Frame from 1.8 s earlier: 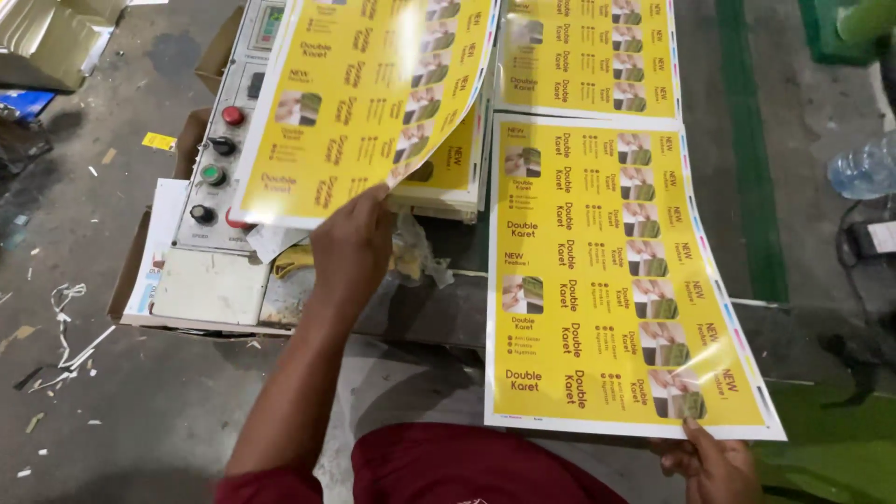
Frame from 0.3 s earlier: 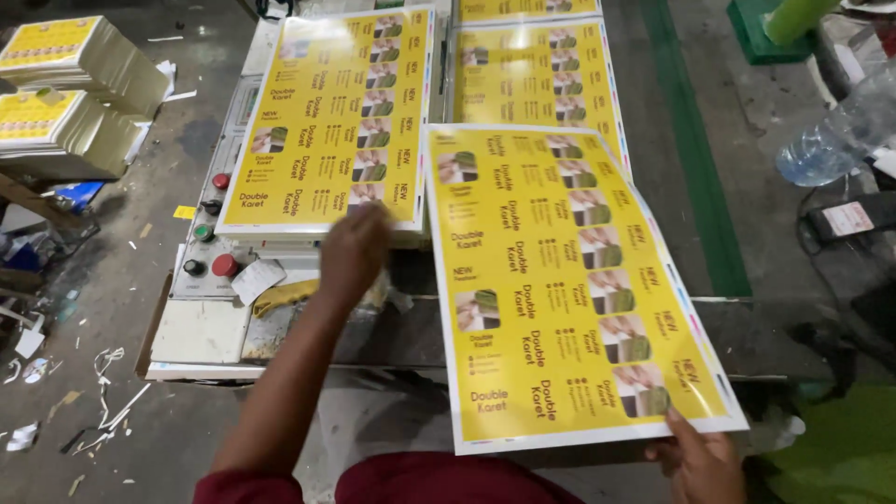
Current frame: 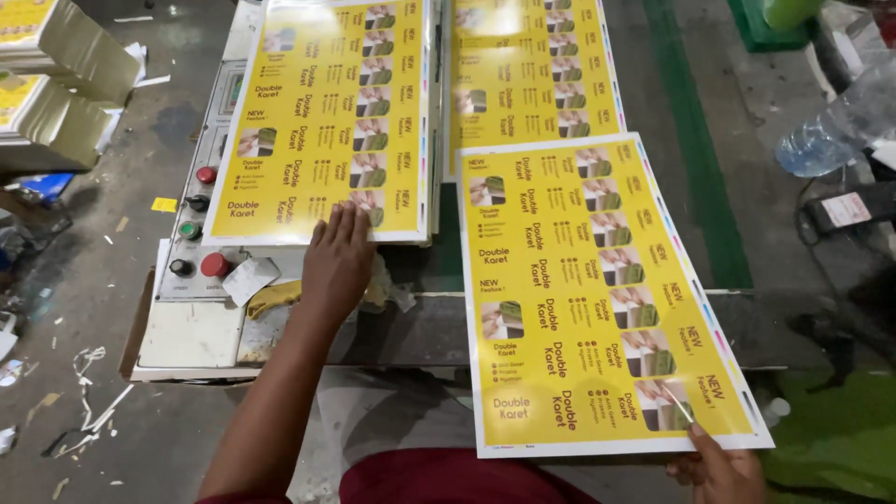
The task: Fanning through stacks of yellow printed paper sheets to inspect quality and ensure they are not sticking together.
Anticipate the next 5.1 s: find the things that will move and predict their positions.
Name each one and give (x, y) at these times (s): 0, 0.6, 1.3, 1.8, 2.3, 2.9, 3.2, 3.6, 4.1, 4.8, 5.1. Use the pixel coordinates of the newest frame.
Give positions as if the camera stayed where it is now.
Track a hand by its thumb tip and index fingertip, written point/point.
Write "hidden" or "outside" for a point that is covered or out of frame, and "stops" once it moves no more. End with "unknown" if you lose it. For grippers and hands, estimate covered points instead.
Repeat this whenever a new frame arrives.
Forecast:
yellow printed sheet: (588, 287) (545, 253) (495, 11) (495, 11) (495, 11) (495, 11) (495, 11) (495, 11) (495, 11) hidden hidden
yellow printed sheet: (329, 109) (283, 151) (316, 168) (483, 212) (542, 238) (537, 228) (522, 208) (512, 178) (514, 103) outside outside
yellow printed sheet: hidden (371, 107) (371, 107) (371, 107) (371, 107) (336, 95) (324, 97) (293, 68) (269, 102) (370, 89) (494, 150)
left hand: (373, 246)/(357, 211) (301, 271)/(298, 255) (357, 313)/(367, 282) (498, 360)/(497, 307) (351, 230)/(327, 192) (319, 232)/(326, 221) (315, 257)/(330, 230) (309, 240)/(310, 227) (320, 278)/(325, 255) (438, 283)/(433, 246) (362, 234)/(328, 201)
right hand: (697, 434)/(697, 414) (646, 391)/(647, 376) (589, 328)/(600, 303) (569, 369)/(556, 355) (620, 391)/(609, 379) (633, 401)/(621, 390) (617, 386)/(607, 377) (585, 345)/(579, 340) (569, 209)/(564, 204) (543, 289)/(534, 278) (618, 337)/(612, 325)

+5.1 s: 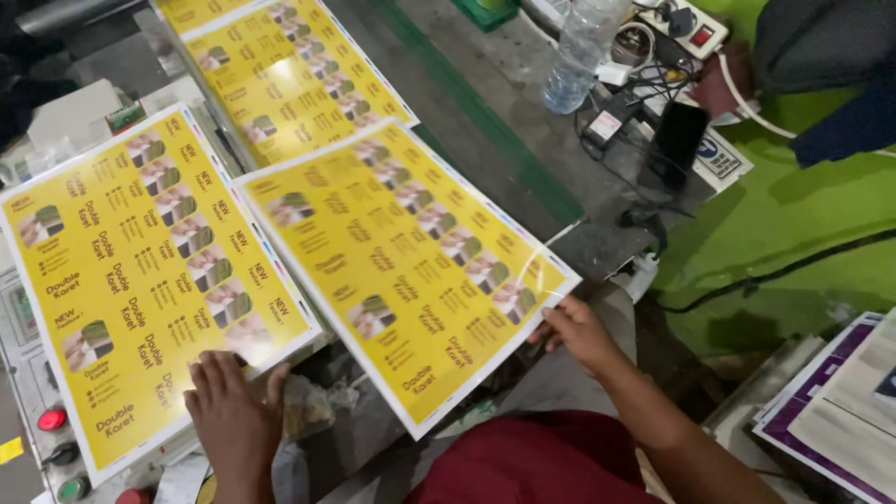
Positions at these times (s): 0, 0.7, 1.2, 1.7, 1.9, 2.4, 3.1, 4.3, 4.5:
yellow printed sheet: (399, 266) (369, 290) (245, 119) stops
yellow printed sheet: (151, 280) (145, 313) (174, 326) (333, 305) (386, 267) (428, 264) (396, 218) (277, 110) (277, 110)
yellow printed sheet: hidden (113, 316) (113, 316) (113, 316) (113, 316) (105, 318) (153, 374) (424, 274) (442, 269)
left hand: (285, 370)/(228, 360) (220, 407)/(209, 388) (239, 437)/(235, 415) (451, 388)/(431, 358) (325, 382)/(331, 359) (226, 395)/(222, 384) (231, 477)/(228, 462) (310, 365)/(287, 346) (284, 390)/(249, 366)
right hand: (546, 313)/(535, 306) (533, 311)/(525, 304) (473, 232)/(473, 217) (466, 342)/(455, 339) (510, 314)/(501, 308) (548, 322)/(541, 320) (494, 276)/(490, 271) (543, 318)/(533, 315) (563, 309)/(556, 310)

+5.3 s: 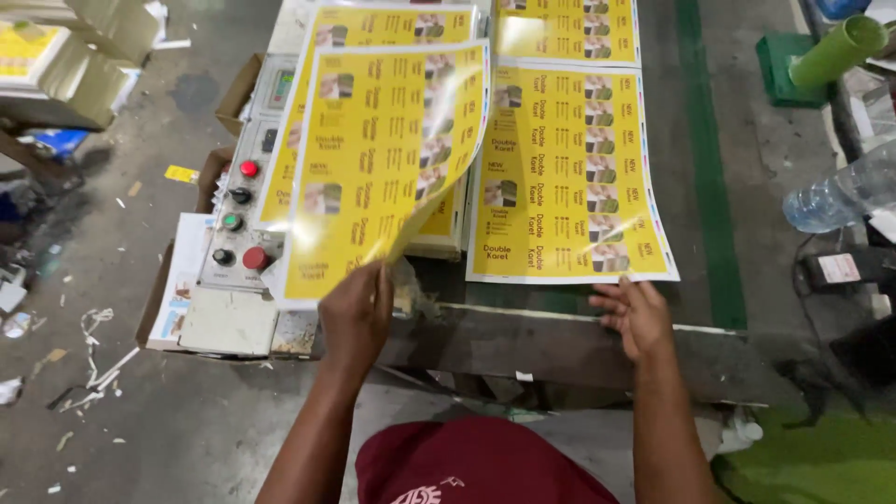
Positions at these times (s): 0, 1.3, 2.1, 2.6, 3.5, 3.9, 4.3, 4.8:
yellow printed sheet: (567, 171) (561, 48) (561, 48) (561, 48) hidden hidden hidden hidden
yellow printed sheet: (381, 168) (600, 268) (572, 98) (572, 98) (572, 98) (572, 98) (572, 98) hidden
yellow printed sheet: (385, 28) (368, 112) (417, 189) (536, 263) (564, 258) (564, 229) (567, 69) (567, 69)
yellow printed sheet: hidden hidden (376, 49) (376, 49) (344, 128) (387, 159) (443, 205) (598, 260)
left hand: (390, 267)/(390, 265) (375, 224)/(374, 210) (431, 311)/(446, 287) (548, 350)/(548, 325) (353, 219)/(354, 210) (390, 276)/(394, 256) (463, 326)/(478, 308) (553, 339)/(562, 309)
right hand: (626, 283)/(628, 274) (686, 399)/(680, 386) (632, 346)/(635, 326) (613, 370)/(604, 357) (642, 391)/(639, 380) (616, 353)/(612, 347) (614, 351)/(613, 333) (634, 379)/(629, 362)

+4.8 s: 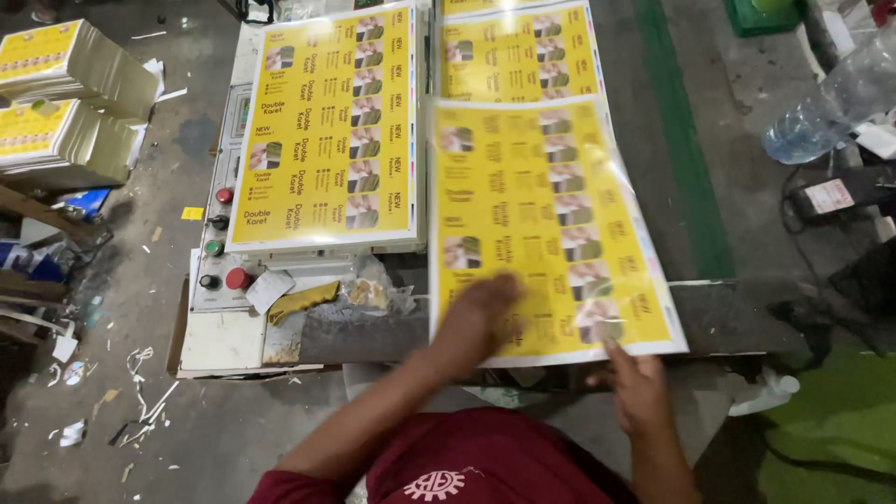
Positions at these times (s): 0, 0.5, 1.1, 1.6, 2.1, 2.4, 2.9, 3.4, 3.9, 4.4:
yellow printed sheet: (543, 231) (562, 240) (496, 219) (451, 37) stops
yellow printed sheet: (330, 123) (330, 123) (280, 161) (289, 181) (444, 256) (550, 250) (561, 252) (503, 222) (498, 200) (476, 132)
yellow printed sheet: hidden hidden (306, 123) (306, 123) (306, 123) (306, 123) (303, 140) (267, 156) (252, 186) (259, 206)
left hand: (510, 320)/(515, 287) (360, 254)/(344, 222) (305, 259)/(304, 246) (356, 311)/(355, 290) (456, 303)/(457, 289) (389, 252)/(356, 213) (318, 233)/(316, 220) (279, 257)/(272, 245) (264, 293)/(256, 282) (307, 307)/(306, 301)
right hand: (609, 346)/(605, 329) (648, 374)/(642, 367) (608, 339)/(602, 338) (576, 332)/(574, 315) (584, 344)/(573, 337) (650, 361)/(642, 351) (651, 378)/(646, 370) (610, 362)/(611, 341) (598, 315)/(599, 305) (567, 228)/(576, 217)

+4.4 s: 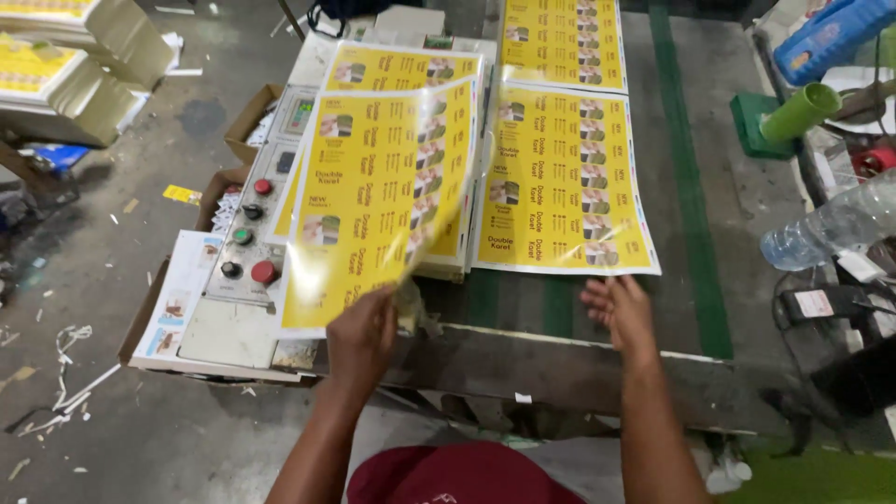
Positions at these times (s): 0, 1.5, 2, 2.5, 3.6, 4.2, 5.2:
yellow printed sheet: (563, 179) (554, 70) (554, 70) hidden hidden hidden hidden
yellow printed sheet: (378, 196) (563, 238) (591, 109) (591, 109) (591, 109) (591, 109) hidden
yellow printed sheet: (392, 70) (393, 155) (437, 227) (562, 265) (564, 251) (586, 111) (586, 111)
yellow printed sheet: hidden (446, 227) (446, 227) (446, 227) (396, 178) (441, 224) (608, 300)
yellow printed sheet: hidden hidden hidden hidden (304, 155) (304, 155) (433, 141)
left hand: (398, 299)/(399, 293) (398, 253)/(397, 243) (492, 353)/(497, 332) (460, 264)/(460, 260) (400, 281)/(399, 270) (488, 348)/(493, 330) (418, 241)/(418, 233)
right hand: (612, 283)/(618, 275) (625, 363)/(621, 353) (541, 385)/(535, 357) (634, 399)/(621, 384) (617, 383)/(611, 374) (550, 384)/(541, 364) (668, 439)/(660, 434)

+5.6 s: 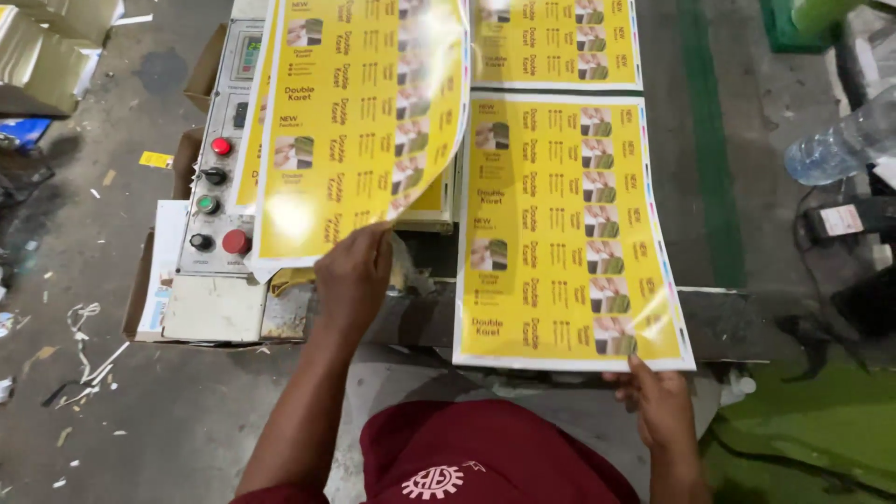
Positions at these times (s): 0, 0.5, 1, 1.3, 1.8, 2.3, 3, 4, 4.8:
yellow printed sheet: (563, 227) (551, 182) (564, 27) (564, 27) (564, 27) (564, 27) (564, 27) hidden hidden
yellow printed sheet: (361, 119) (332, 166) (458, 214) (553, 227) (623, 248) (554, 210) (591, 108) stops
yellow printed sheet: (427, 196) (427, 196) (427, 196) (427, 196) (391, 97) (338, 128) (445, 203) (607, 267) (558, 190)
yellow printed sheet: hidden hidden hidden hidden hidden (192, 131) (192, 131) (469, 105) (301, 192)
left hand: (384, 236)/(383, 227) (370, 279)/(369, 270) (541, 353)/(542, 327) (451, 243)/(457, 228) (389, 215)/(389, 204) (388, 242)/(385, 231) (524, 369)/(526, 340) (382, 187)/(382, 182) (397, 279)/(397, 260)
right hand: (638, 361)/(629, 357) (634, 311)/(634, 298) (553, 342)/(541, 324) (639, 353)/(631, 339) (681, 392)/(672, 380) (635, 352)/(629, 342) (542, 355)/(531, 338) (680, 410)/(669, 405) (647, 323)/(644, 306)

